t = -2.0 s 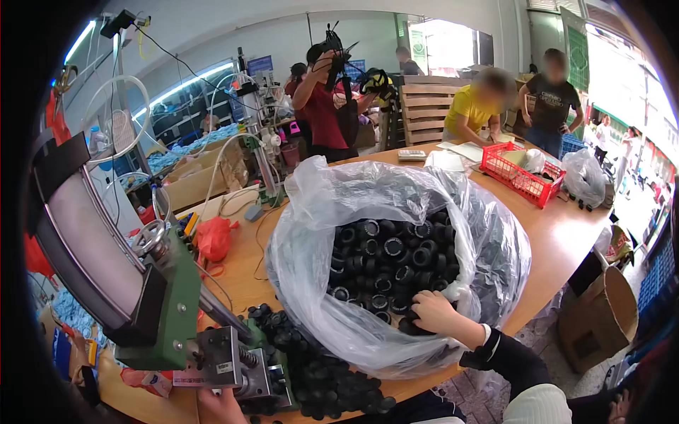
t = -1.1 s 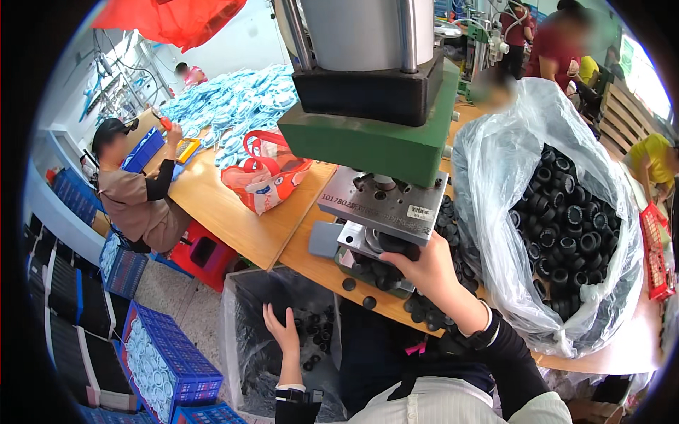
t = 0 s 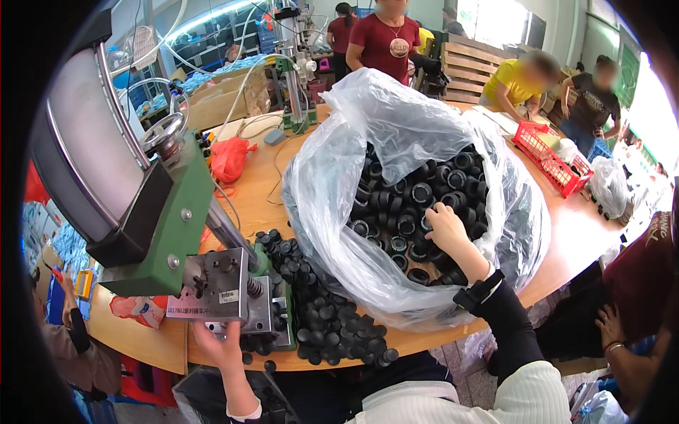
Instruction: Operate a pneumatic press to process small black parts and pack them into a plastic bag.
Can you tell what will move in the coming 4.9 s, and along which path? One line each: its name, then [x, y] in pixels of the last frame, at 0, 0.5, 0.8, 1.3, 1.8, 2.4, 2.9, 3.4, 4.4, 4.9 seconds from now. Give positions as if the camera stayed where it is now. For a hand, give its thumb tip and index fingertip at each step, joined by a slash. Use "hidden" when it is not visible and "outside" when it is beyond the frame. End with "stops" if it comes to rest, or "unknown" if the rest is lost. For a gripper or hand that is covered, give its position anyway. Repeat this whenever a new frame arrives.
black rubber toy tire: [216, 328] [215, 364] [207, 406] hidden hidden hidden hidden hidden hidden hidden
black rubber toy tire: [429, 223] [315, 310] [264, 304] [249, 314] [238, 329] [221, 352] hidden hidden hidden hidden
black rubber toy tire: hidden hidden hidden hidden hidden [263, 313] [238, 314] [227, 334] [211, 366] hidden
black rubber toy tire: hidden hidden hidden hidden hidden hidden hidden hidden [409, 251] [282, 310]
left hand: [228, 318]/[205, 305] [222, 358]/[201, 351] [213, 397]/[194, 402] [218, 329]/[210, 315] [227, 334]/[203, 318] [231, 351]/[207, 347] [218, 337]/[206, 322] [212, 336]/[205, 324] [220, 358]/[199, 354] [231, 402]/[219, 402]
right hand: [428, 236]/[430, 220] [302, 341]/[290, 304] [242, 327]/[237, 299] [309, 324]/[301, 289] [413, 247]/[423, 237] [265, 329]/[257, 300] [238, 321]/[228, 296] [412, 253]/[409, 234] [407, 263]/[404, 243] [287, 333]/[275, 295]

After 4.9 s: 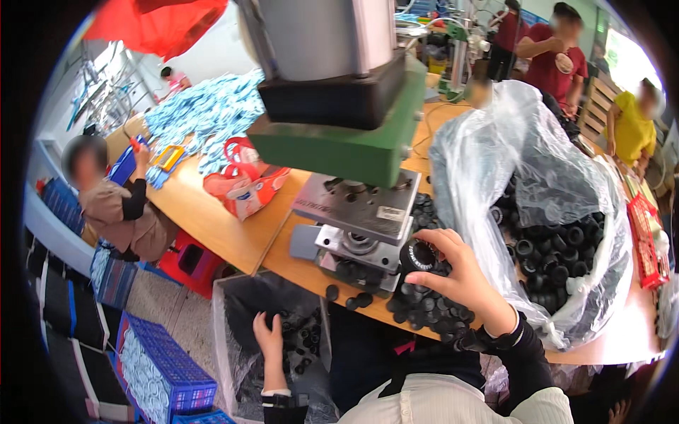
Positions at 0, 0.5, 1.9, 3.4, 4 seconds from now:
black rubber toy tire: [419, 255] [369, 241] [340, 243] hidden hidden
left hand: [277, 319]/[264, 314] [305, 254]/[300, 241] [360, 243]/[344, 225] [341, 233]/[333, 216] [345, 243]/[326, 220]
right hand: [412, 280]/[419, 238] [363, 253]/[373, 228] [495, 259]/[509, 223] [549, 281]/[557, 267] [484, 272]/[492, 232]

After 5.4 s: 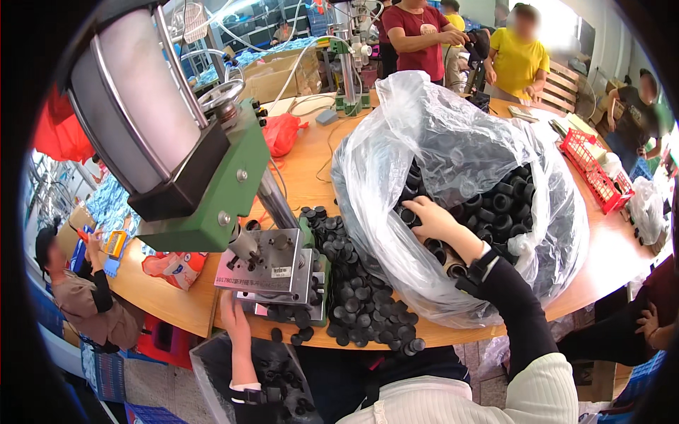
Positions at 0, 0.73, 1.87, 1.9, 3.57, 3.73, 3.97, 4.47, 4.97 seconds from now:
black rubber toy tire: [408, 215] [345, 268] hidden hidden hidden hidden hidden hidden hidden
black rubber toy tire: hidden hidden hidden hidden [271, 288] [271, 288] [263, 289] [246, 291] [254, 290]
left hand: [239, 302]/[233, 288] [273, 290]/[254, 278] [254, 303]/[253, 293] [253, 302]/[253, 294] [247, 308]/[239, 293] [253, 301]/[248, 287] [249, 299]/[248, 288] [260, 284]/[241, 267] [275, 279]/[264, 269]
right hand: [417, 228]/[405, 204] [347, 292]/[335, 237] [352, 287]/[347, 254] [375, 275]/[371, 246] [282, 316]/[275, 272] [362, 277]/[358, 243] [450, 222]/[449, 209] [453, 217]/[453, 206] [435, 238]/[432, 208]

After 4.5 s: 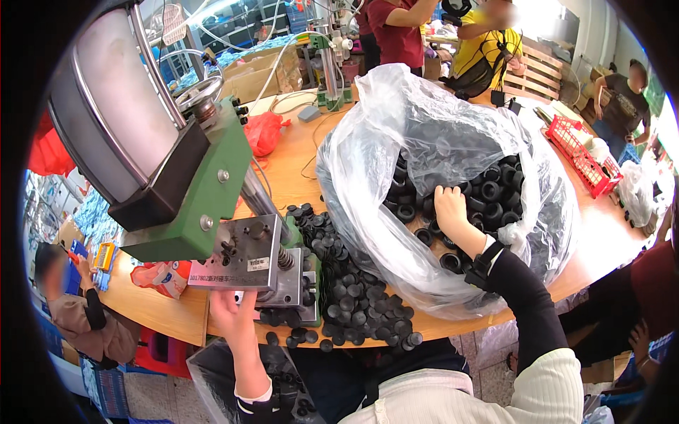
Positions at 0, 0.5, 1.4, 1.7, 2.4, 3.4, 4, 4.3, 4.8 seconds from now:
black rubber toy tire: hidden [429, 210] [249, 291] [254, 295] [254, 295] hidden hidden hidden hidden
black rubber toy tire: hidden hidden hidden hidden [461, 186] [260, 289] [257, 291] stops
left hand: [251, 288]/[231, 272] [265, 281]/[253, 273] [246, 357]/[229, 349] [237, 303]/[233, 290] [256, 304]/[227, 282] [235, 352]/[219, 351] [236, 301]/[231, 288] [238, 311]/[217, 289] [268, 280]/[251, 273]
right hand: [442, 207]/[441, 197] [425, 230]/[421, 200] [259, 298]/[251, 276] [334, 290]/[330, 253] [462, 197]/[471, 180] [261, 297]/[252, 276] [433, 210]/[427, 197] [444, 214]/[441, 198] [408, 254]/[402, 207]

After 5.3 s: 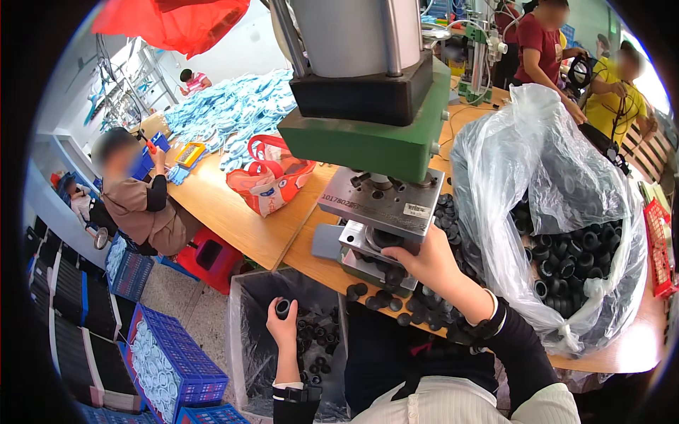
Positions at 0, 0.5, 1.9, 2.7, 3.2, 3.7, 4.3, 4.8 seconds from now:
black rubber toy tire: [390, 240] hidden [282, 295] hidden hidden hidden hidden hidden
black rubber toy tire: hidden hidden [397, 245] hidden hidden [319, 269] hidden hidden
left hand: [295, 301]/[277, 296] [332, 248]/[333, 233] [297, 287]/[279, 278] [327, 249]/[328, 233] [387, 223]/[363, 201] [335, 264]/[318, 252] [310, 266]/[303, 255] [335, 242]/[334, 229]
right hand: [388, 253]/[395, 222] [457, 262]/[470, 224] [387, 255]/[397, 225] [552, 256]/[559, 240] [561, 256]/[567, 238] [543, 264]/[551, 245] [377, 253]/[382, 236] [474, 278]/[485, 246]

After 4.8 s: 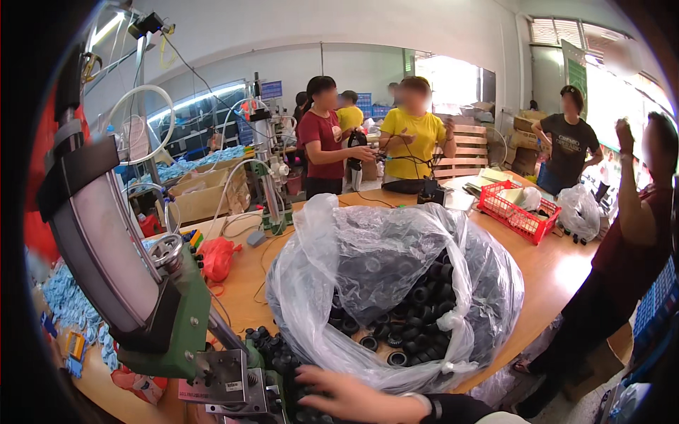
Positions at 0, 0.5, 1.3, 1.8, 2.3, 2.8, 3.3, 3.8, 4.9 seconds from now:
large clear plastic bag of black parts: [395, 295] [395, 295] [390, 290] [391, 294] [381, 293] [392, 289] [392, 290] [393, 297] [393, 297]
left hand: [216, 409]/[210, 399] [215, 415]/[201, 403] outside/[211, 420] outside/[216, 419] outside outside outside outside outside
right hand: [307, 399]/[302, 373] [419, 341]/[418, 323] [435, 209]/[436, 210] [407, 235]/[413, 221] [477, 238]/[482, 238] [450, 221]/[459, 189] [458, 241]/[458, 239] [470, 272]/[470, 260] [441, 317]/[429, 308]

